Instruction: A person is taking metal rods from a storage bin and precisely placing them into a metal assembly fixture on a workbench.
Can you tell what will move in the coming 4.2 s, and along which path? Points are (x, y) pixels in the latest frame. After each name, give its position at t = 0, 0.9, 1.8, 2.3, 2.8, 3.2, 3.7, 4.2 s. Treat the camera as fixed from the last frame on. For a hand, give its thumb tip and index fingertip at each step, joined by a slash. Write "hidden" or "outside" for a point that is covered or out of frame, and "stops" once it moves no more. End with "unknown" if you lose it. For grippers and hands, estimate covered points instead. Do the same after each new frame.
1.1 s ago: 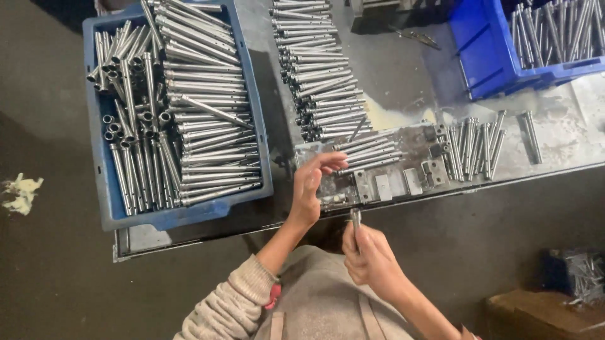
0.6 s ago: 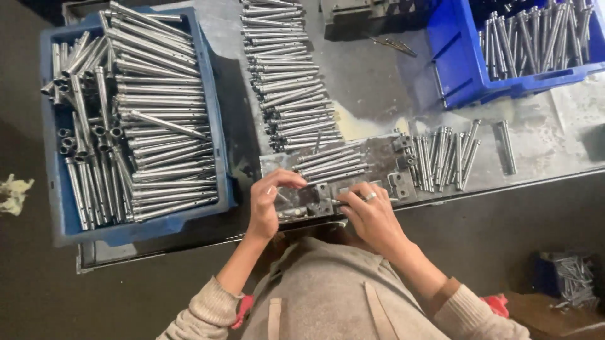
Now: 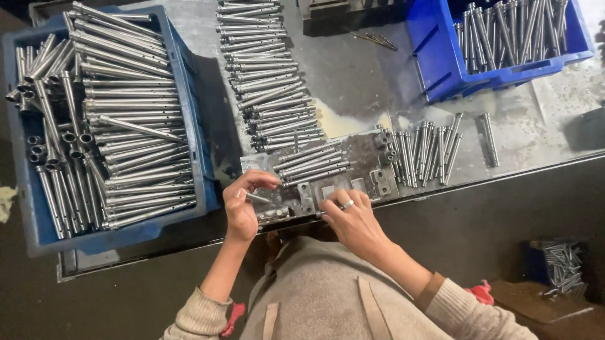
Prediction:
steel rod: (338, 210) (409, 151) hidden hidden hidden hidden hidden hidden
steel rod: hidden hidden (339, 206) (425, 162) stops
steel rod: hidden hidden hidden hidden (275, 238) (266, 251) (340, 206) (341, 211)
left hand: (241, 189)/(277, 180) (230, 185)/(276, 186) (241, 191)/(279, 189) (250, 189)/(276, 172) (214, 193)/(257, 172) (189, 223)/(219, 213) (107, 184)/(44, 167) (107, 183)/(74, 180)
right hand: (323, 212)/(327, 208) (392, 160)/(389, 157) (322, 212)/(328, 208) (339, 179)/(343, 156) (273, 235)/(271, 257) (264, 256)/(266, 257) (327, 210)/(326, 205) (331, 212)/(333, 211)

